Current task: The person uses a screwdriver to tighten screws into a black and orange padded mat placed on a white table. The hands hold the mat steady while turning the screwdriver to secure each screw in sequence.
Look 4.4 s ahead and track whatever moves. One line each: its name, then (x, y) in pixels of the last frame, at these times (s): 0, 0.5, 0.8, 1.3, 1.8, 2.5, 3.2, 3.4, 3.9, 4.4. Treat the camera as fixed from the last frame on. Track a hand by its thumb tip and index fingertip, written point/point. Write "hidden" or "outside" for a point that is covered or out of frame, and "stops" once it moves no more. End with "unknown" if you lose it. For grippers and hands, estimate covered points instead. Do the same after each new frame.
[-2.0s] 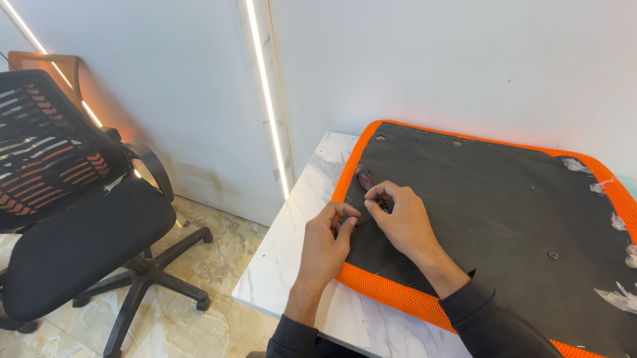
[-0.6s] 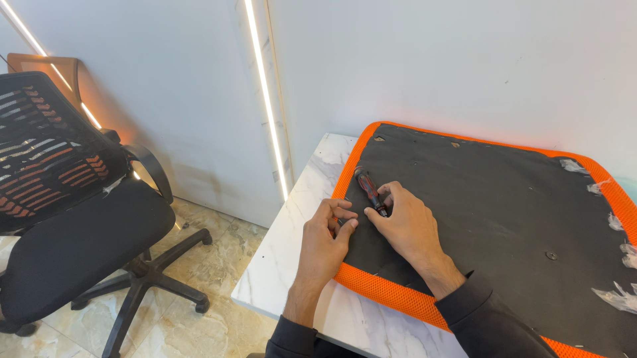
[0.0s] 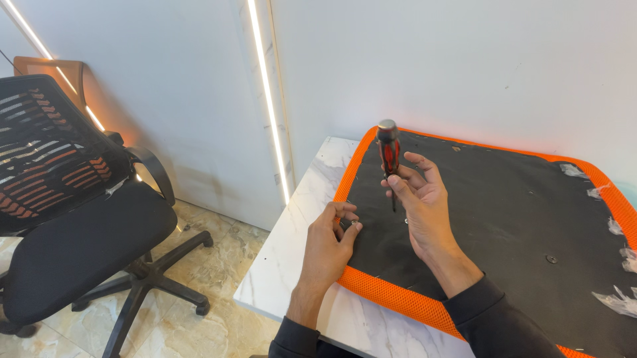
red and black screwdriver: (390, 164) (396, 168) (385, 171) (399, 164) (396, 163) (394, 163) (367, 168) (360, 169) (361, 163) (358, 163)
left hand: (358, 227)/(352, 211) (356, 224)/(355, 214) (358, 225)/(356, 212) (356, 226)/(359, 219) (358, 227)/(357, 213) (360, 218)/(360, 217) (358, 213)/(361, 205) (344, 201)/(332, 177) (353, 178)/(357, 171) (362, 187)/(356, 171)
right hand: (393, 179)/(403, 156) (391, 182)/(402, 160) (380, 186)/(390, 166) (396, 174)/(399, 166) (395, 175)/(389, 171) (388, 178)/(384, 173) (364, 197)/(364, 183) (359, 202)/(357, 195) (357, 211)/(356, 204) (352, 217)/(350, 213)

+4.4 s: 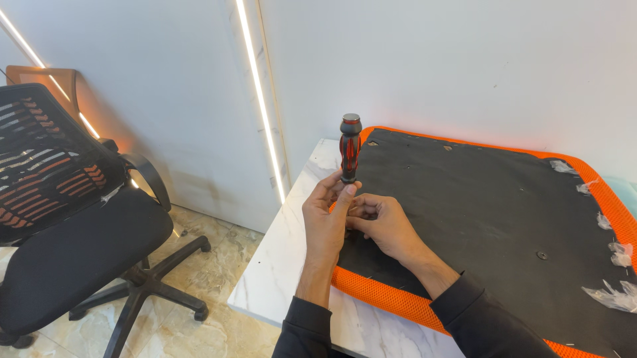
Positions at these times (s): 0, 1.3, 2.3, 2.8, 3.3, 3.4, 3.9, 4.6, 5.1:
red and black screwdriver: (349, 165) (347, 162) (340, 164) (344, 163) (328, 165) (328, 165) (347, 164) (337, 164) (338, 165)
left hand: (353, 189)/(347, 173) (350, 190)/(353, 187) (344, 192)/(350, 188) (343, 192)/(352, 188) (340, 192)/(349, 191) (340, 191)/(348, 187) (347, 194)/(351, 185) (345, 194)/(352, 186) (347, 194)/(350, 190)
right hand: (345, 219)/(342, 215) (344, 214)/(349, 187) (346, 214)/(346, 190) (345, 223)/(343, 188) (345, 229)/(343, 196) (345, 227)/(344, 200) (344, 224)/(347, 210) stops

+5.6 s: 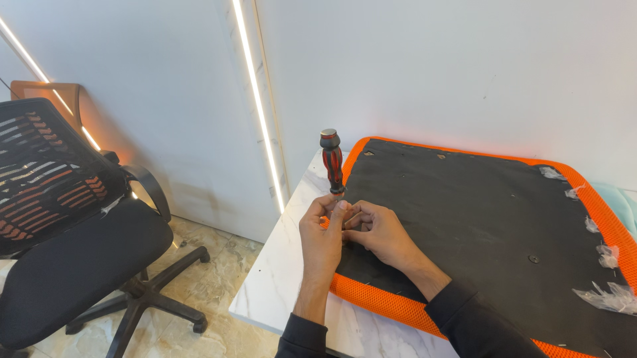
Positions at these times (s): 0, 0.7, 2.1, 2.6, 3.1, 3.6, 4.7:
red and black screwdriver: (334, 176) (347, 178) (347, 174) (350, 178) (345, 176) (335, 176) (328, 179)
right hand: (343, 232)/(346, 222) (340, 235)/(343, 220) (344, 224)/(345, 204) (340, 227)/(341, 213) stops

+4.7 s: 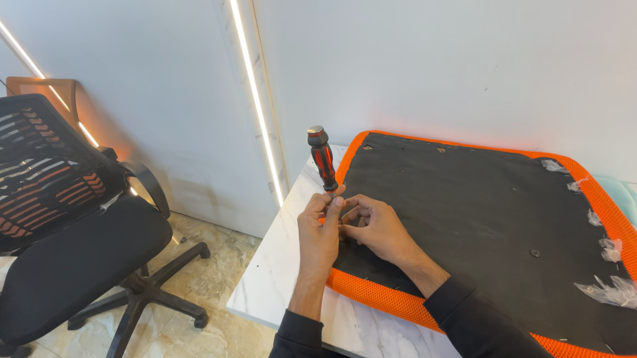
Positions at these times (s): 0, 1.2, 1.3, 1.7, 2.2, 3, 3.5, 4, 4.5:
red and black screwdriver: (326, 174) (336, 170) (334, 171) (337, 170) stops

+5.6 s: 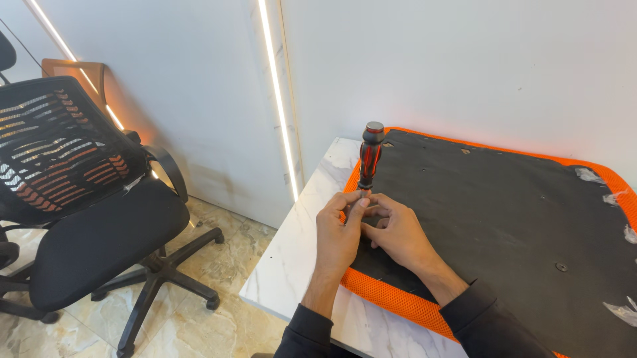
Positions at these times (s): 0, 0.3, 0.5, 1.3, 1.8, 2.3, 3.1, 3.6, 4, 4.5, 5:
red and black screwdriver: (367, 172) (359, 174) (363, 172) (362, 174) (354, 172) (370, 176) (356, 169) (358, 171) (361, 172) (363, 173) (355, 173)
right hand: (358, 225)/(360, 200) (357, 225)/(361, 210) (357, 226)/(360, 198) (357, 227)/(359, 206) (355, 225)/(359, 214) (358, 225)/(359, 209) (356, 226)/(359, 207) stops

